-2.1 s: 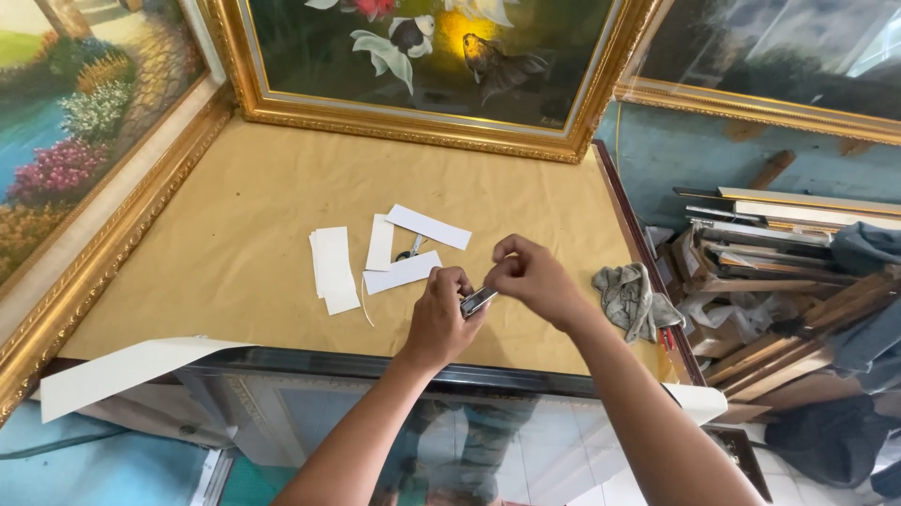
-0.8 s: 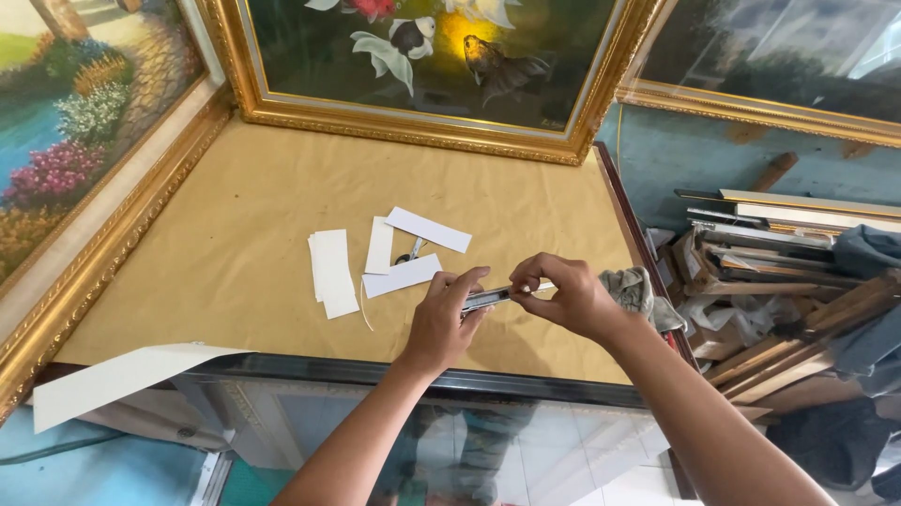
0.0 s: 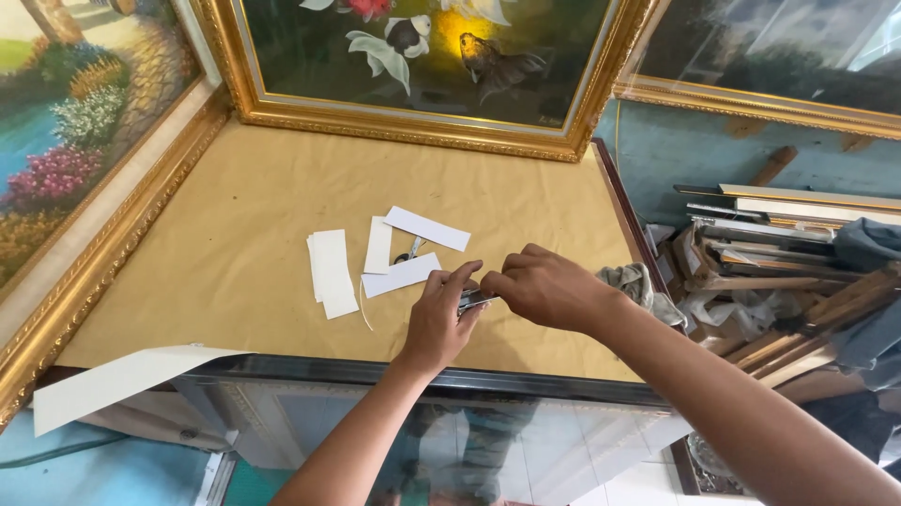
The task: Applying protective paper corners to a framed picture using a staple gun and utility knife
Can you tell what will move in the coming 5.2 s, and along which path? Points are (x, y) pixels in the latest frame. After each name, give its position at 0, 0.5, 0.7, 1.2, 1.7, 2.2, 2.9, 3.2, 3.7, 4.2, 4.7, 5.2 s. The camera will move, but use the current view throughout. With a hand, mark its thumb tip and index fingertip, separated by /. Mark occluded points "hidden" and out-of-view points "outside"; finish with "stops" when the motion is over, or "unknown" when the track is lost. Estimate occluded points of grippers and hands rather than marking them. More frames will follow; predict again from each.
metal staple gun: (477, 298) (488, 283) (496, 283) (486, 300) (411, 291) (379, 303) outside outside outside outside outside outside
black-framed picture wrapped in plastic: (434, 441) (434, 441) (434, 441) (434, 441) (434, 441) (362, 472) outside outside outside outside outside outside
white paper strip: (127, 378) (127, 378) (127, 378) (127, 378) (127, 378) (127, 378) (127, 378) (127, 378) (127, 378) (127, 378) (127, 378) outside
left hand: (481, 307)/(478, 268) (480, 296)/(468, 257) (483, 297)/(467, 256) (466, 290)/(438, 246) (404, 263)/(370, 255) (331, 377)/(318, 387) outside outside outside outside outside outside
right hand: (502, 284)/(502, 290) (563, 230)/(554, 218) (565, 238)/(515, 236) (543, 254)/(506, 293) (430, 325)/(415, 273) (368, 343)/(381, 313) outside outside outside outside outside outside

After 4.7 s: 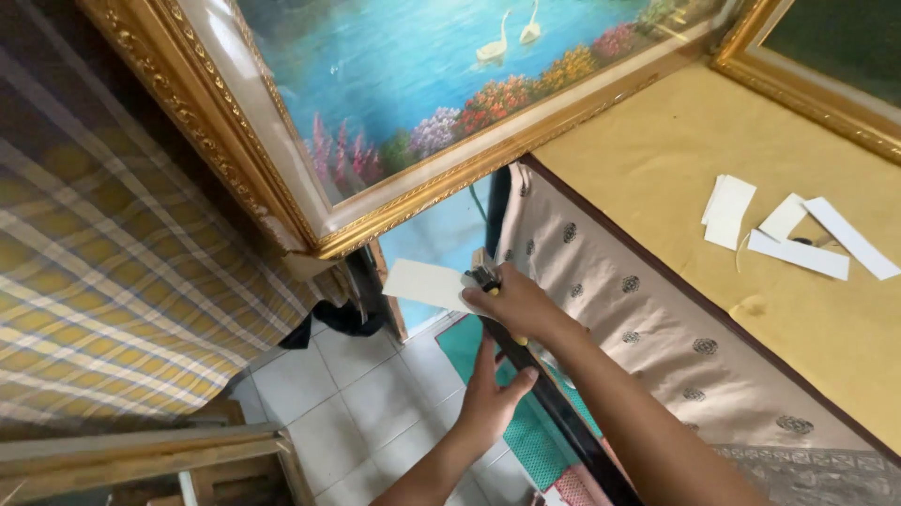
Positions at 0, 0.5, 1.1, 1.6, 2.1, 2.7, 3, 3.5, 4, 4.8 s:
metal staple gun: (486, 281) (524, 252) (586, 242) (587, 233) (590, 225) (548, 252) (531, 297) (479, 353) (444, 373) (433, 356)
black-framed picture wrapped in plastic: (552, 408) (571, 410) (603, 384) (613, 379) (609, 355) (571, 384) (506, 409) (478, 429) (460, 447) (450, 446)
white paper strip: (427, 284) (456, 260) (522, 216) (553, 229) (542, 184) (510, 265) (454, 314) (416, 338) (395, 353) (385, 372)
left hand: (529, 366)/(489, 319) (442, 252)/(454, 264) (514, 207)/(532, 227) (578, 215)/(571, 226) (534, 219)/(551, 219) (495, 249)/(506, 257) (431, 278)/(456, 298) (387, 294)/(419, 315) (371, 307)/(399, 326) (357, 319)/(380, 315)
right hand: (467, 293)/(487, 290) (480, 277)/(522, 266) (541, 248)/(578, 239) (551, 233)/(589, 226) (549, 233)/(587, 224) (512, 248)/(534, 255) (523, 269)/(525, 285) (485, 289)/(471, 333) (432, 307)/(433, 347) (410, 322)/(419, 346)

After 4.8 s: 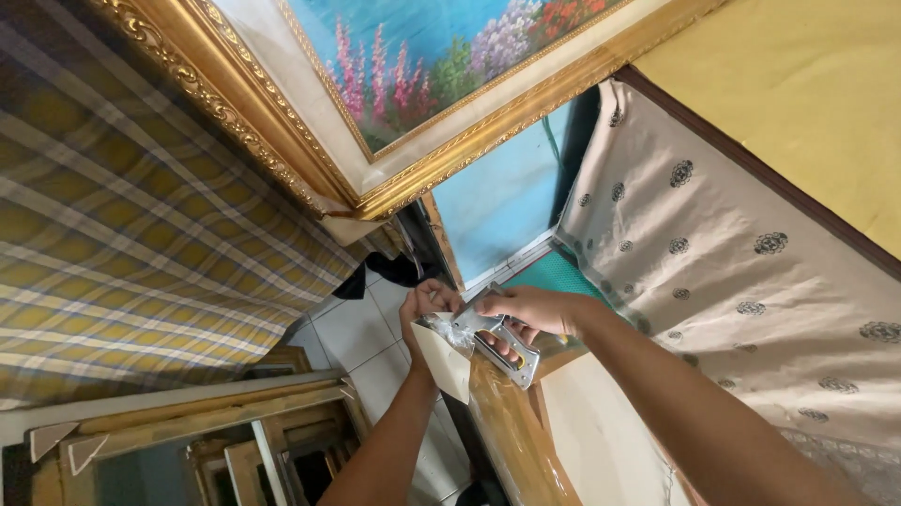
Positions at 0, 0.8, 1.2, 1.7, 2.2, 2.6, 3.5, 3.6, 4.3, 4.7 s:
metal staple gun: (500, 337) (680, 274) outside outside outside outside stops
black-framed picture wrapped in plastic: (521, 443) (645, 421) (850, 405) outside outside outside outside outside outside outside
white paper strip: (443, 361) (556, 284) (740, 191) (874, 120) (840, 140) (840, 140) (840, 140) (840, 140) hidden hidden
left hand: (409, 292)/(436, 286) (516, 223)/(551, 248) (717, 150)/(690, 154) (851, 78)/(862, 97) outside outside unknown
right hand: (474, 309)/(485, 337) (701, 307)/(691, 293) outside outside outside outside unknown

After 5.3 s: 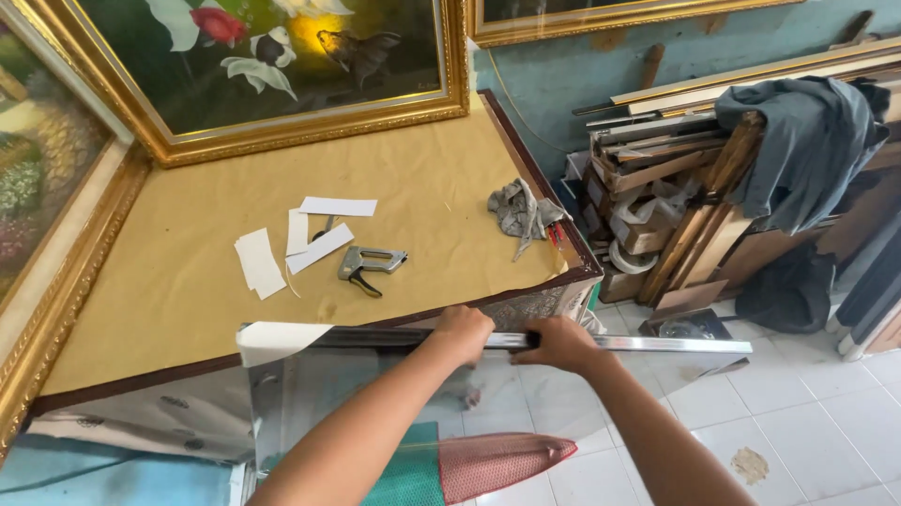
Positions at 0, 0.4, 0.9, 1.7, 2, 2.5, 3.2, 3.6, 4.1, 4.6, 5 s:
black-framed picture wrapped in plastic: (486, 401) (470, 411) (509, 372) (317, 402) (299, 400) (251, 407) (171, 399) (180, 408) (203, 404) (143, 432) (195, 411)
white paper strip: (260, 263) (260, 263) (260, 263) (260, 263) (260, 263) (260, 263) (259, 264) (269, 259) (355, 209) (444, 310) (426, 311)
left hand: (477, 359)/(477, 340) (418, 393)/(422, 370) (347, 415)/(352, 381) (169, 286)/(206, 287) (37, 344)/(88, 340) outside (162, 310)/(165, 334) (149, 315)/(160, 335) (191, 329)/(197, 328) (383, 363)/(380, 301) (404, 329)/(394, 295)
right hand: (520, 363)/(521, 335) (612, 371)/(601, 355) (537, 328)/(533, 312) (273, 327)/(247, 288) (312, 335)/(324, 307) (174, 362)/(198, 334) (229, 280)/(271, 266) (263, 260)/(283, 251) (347, 237)/(359, 217) (448, 330)/(456, 311) (442, 326)/(447, 307)

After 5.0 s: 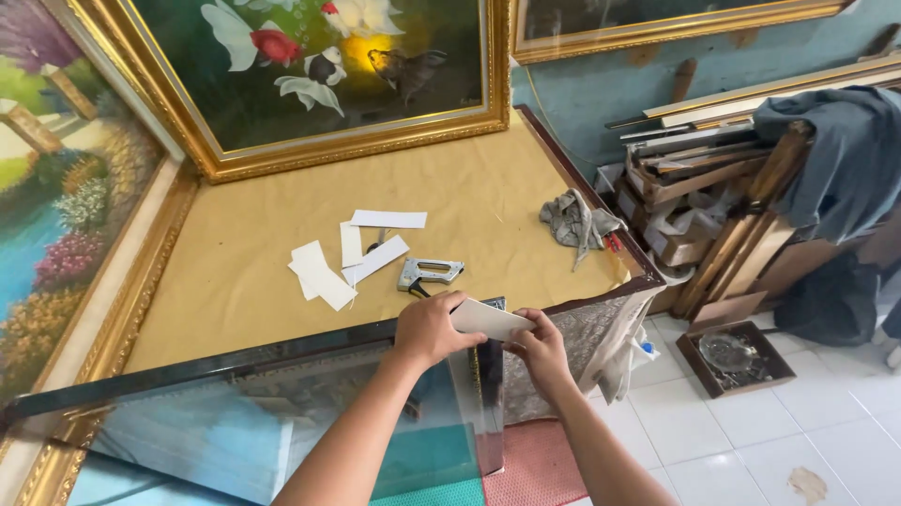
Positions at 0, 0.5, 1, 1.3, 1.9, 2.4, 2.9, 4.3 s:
metal staple gun: (428, 274) (428, 274) (428, 274) (428, 274) (428, 274) (415, 274) (493, 277) (587, 467)
black-framed picture wrapped in plastic: (282, 422) (290, 418) (281, 412) (298, 410) (319, 399) (312, 376) (328, 370) outside
white paper strip: (490, 320) (497, 313) (483, 307) (481, 304) (486, 312) (481, 296) (496, 313) outside
left hand: (483, 337)/(467, 303) (490, 323)/(467, 302) (491, 323)/(464, 310) (492, 321)/(465, 305) (493, 335)/(478, 289) (486, 324)/(481, 286) (494, 346)/(484, 316) outside
right hand: (511, 334)/(514, 316) (518, 332)/(541, 311) (492, 334)/(508, 305) (494, 330)/(500, 304) (505, 334)/(491, 313) (421, 307)/(429, 271) (505, 284)/(487, 279) (570, 469)/(584, 477)

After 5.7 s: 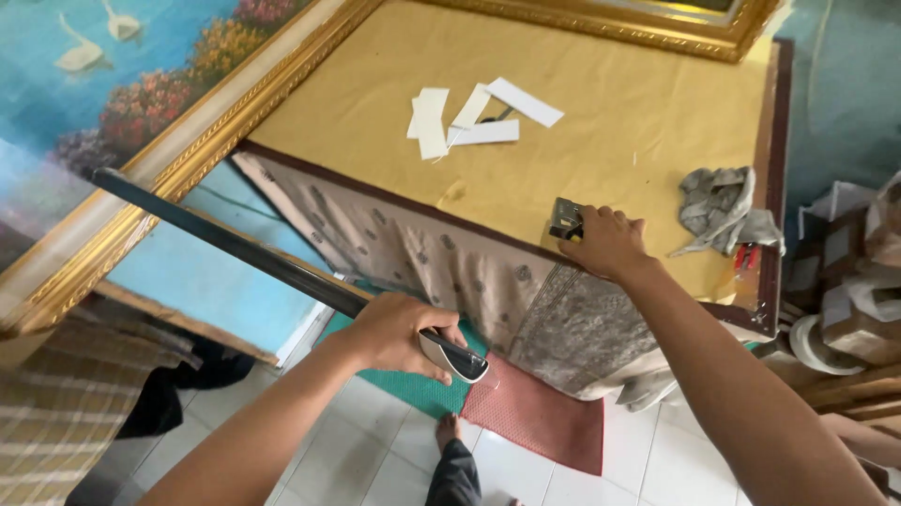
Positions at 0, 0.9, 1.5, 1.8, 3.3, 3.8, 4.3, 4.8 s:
metal staple gun: (569, 221) (629, 205) (629, 205) (629, 205) (613, 224) (527, 397) (524, 426) (502, 402)
black-framed picture wrapped in plastic: (282, 274) (390, 200) (376, 204) (378, 208) (341, 287) (312, 339) (316, 373) (325, 363)
white paper strip: (448, 360) (562, 224) (561, 213) (559, 221) (522, 366) (497, 437) (478, 466) (488, 452)
left hand: (445, 385)/(443, 346) (563, 221)/(540, 214) (572, 193)/(562, 203) (566, 197)/(557, 214) (533, 385)/(513, 335) (502, 464)/(484, 407) (489, 493)/(468, 440) (505, 484)/(475, 431)
right hand: (558, 245)/(581, 220) (593, 225)/(571, 218) (581, 211)/(573, 224) (581, 221)/(574, 233) (592, 251)/(635, 229) (536, 382)/(531, 386) (492, 400)/(486, 410) (500, 371)/(494, 387)

